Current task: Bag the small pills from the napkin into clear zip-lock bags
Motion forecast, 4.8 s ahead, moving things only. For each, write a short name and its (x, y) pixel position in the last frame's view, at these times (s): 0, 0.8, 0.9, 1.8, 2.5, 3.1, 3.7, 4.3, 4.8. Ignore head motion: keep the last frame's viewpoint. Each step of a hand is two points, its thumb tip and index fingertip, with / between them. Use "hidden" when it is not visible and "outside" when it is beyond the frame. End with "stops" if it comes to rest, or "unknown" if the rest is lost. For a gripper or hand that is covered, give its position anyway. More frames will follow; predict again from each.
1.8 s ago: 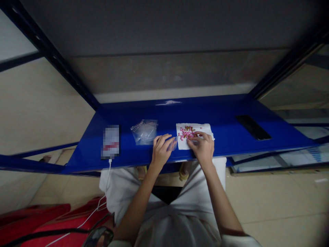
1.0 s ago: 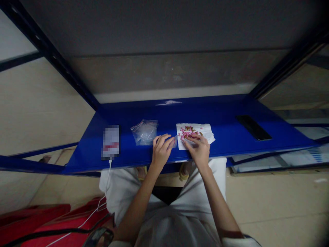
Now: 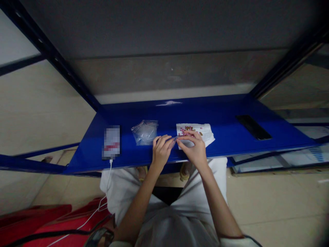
right hand: (178, 139)/(178, 138) (172, 144)/(168, 145) (176, 141)/(173, 141) (181, 137)/(181, 137) (173, 143)/(171, 144) (196, 138)/(197, 137) (193, 136)/(194, 136) (180, 146)/(180, 147) (177, 144)/(177, 145)

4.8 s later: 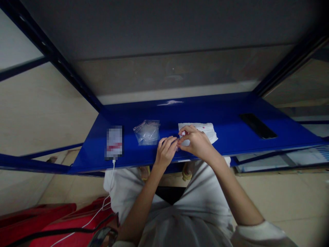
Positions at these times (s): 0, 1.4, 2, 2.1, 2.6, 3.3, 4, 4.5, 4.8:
small clear zip-lock bag: (177, 145) (171, 151) stops
left hand: (176, 145)/(180, 141) (168, 140)/(168, 143) (167, 139)/(167, 142) (169, 141)/(168, 145) (172, 143)/(171, 147) (168, 142)/(171, 145) (172, 143)/(171, 152) (169, 142)/(173, 147) (168, 141)/(170, 148)
right hand: (180, 144)/(179, 145) (173, 140)/(171, 141) (171, 145)/(170, 142) (172, 143)/(170, 143) (174, 141)/(172, 143) (176, 141)/(177, 148) (173, 143)/(174, 147) (177, 141)/(177, 148) (175, 141)/(175, 146)

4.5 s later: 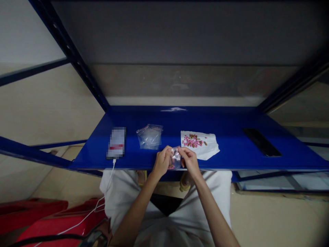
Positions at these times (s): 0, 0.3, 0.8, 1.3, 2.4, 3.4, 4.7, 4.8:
small clear zip-lock bag: (175, 158) (174, 159) (175, 149) (169, 141) stops
small clear zip-lock bag: hidden hidden hidden (151, 137) (170, 172) (180, 169) (174, 164) (173, 164)
left hand: (170, 148)/(174, 154) (169, 147)/(172, 154) (160, 144)/(159, 141) (146, 139)/(148, 138) (170, 168)/(170, 177) (178, 167)/(181, 175) (175, 167)/(177, 172) (175, 166)/(180, 170)
right hand: (179, 149)/(178, 155) (177, 148)/(177, 153) (179, 138)/(179, 142) (173, 136)/(177, 132) (171, 173)/(169, 172) (178, 173)/(178, 176) (185, 166)/(177, 165) (181, 169)/(173, 164)

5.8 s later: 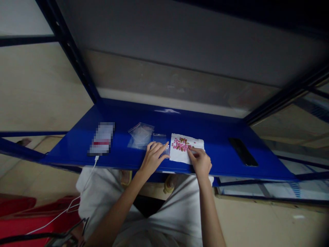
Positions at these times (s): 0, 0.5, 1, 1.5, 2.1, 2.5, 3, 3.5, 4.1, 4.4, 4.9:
small clear zip-lock bag: (164, 151) (164, 153) (165, 156) (164, 157) (163, 156) (160, 148) (156, 164) (160, 170) (164, 179) (162, 176) (165, 170)
left hand: (169, 155)/(170, 143) (169, 156)/(167, 148) (170, 158)/(169, 148) (168, 154)/(166, 151) (169, 157)/(164, 155) (160, 149)/(161, 150) (160, 164)/(159, 168) (161, 171)/(159, 177) (162, 176)/(164, 174) (163, 176)/(164, 172) (161, 174)/(170, 167)
right hand: (189, 149)/(190, 149) (188, 149)/(191, 145) (169, 154)/(171, 146) (170, 156)/(169, 149) (172, 155)/(173, 148) (178, 155)/(179, 147) (167, 165)/(165, 156) (169, 171)/(169, 167) (165, 173)/(164, 162) (165, 177)/(165, 162) (168, 165)/(172, 153)

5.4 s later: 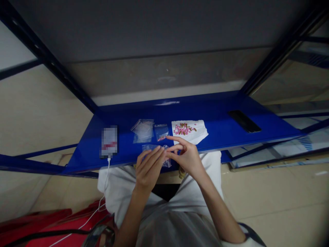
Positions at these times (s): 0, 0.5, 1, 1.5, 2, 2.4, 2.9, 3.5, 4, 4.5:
small clear zip-lock bag: (164, 157) (161, 155) (162, 160) (164, 161) (166, 145) (168, 144) (161, 151) (142, 148) (156, 144) (162, 149)
left hand: (163, 159)/(168, 152) (159, 151)/(163, 149) (163, 149)/(170, 151) (160, 149)/(168, 148) (165, 153)/(165, 145) (162, 150)/(165, 146) (167, 150)/(168, 152) (145, 142)/(149, 143) (161, 145)/(160, 144) (164, 148)/(165, 149)
right hand: (164, 152)/(165, 137) (167, 159)/(165, 140) (169, 157)/(164, 144) (176, 149)/(173, 139) (179, 146)/(176, 135) (180, 144)/(180, 131) (179, 141)/(177, 136) (188, 134)/(188, 133) (187, 134)/(189, 134) (176, 138)/(175, 138)

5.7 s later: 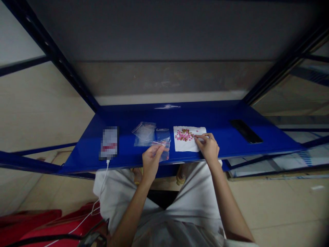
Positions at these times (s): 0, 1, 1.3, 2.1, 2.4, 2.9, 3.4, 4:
small clear zip-lock bag: (161, 150) (169, 157) (159, 152) (159, 153) (167, 159) (162, 155) (156, 160) (167, 163)
left hand: (163, 146)/(165, 148) (167, 156)/(170, 150) (158, 153)/(161, 152) (160, 155)/(162, 154) (163, 158)/(168, 155) (160, 156)/(164, 154) (156, 154)/(158, 153) (165, 161)/(170, 157)
right hand: (196, 137)/(196, 136) (170, 152)/(167, 155) (189, 136)/(187, 136) (191, 135)/(191, 134) (169, 156)/(169, 155) (185, 140)/(183, 140) (196, 134)/(195, 134) (170, 159)/(168, 159)

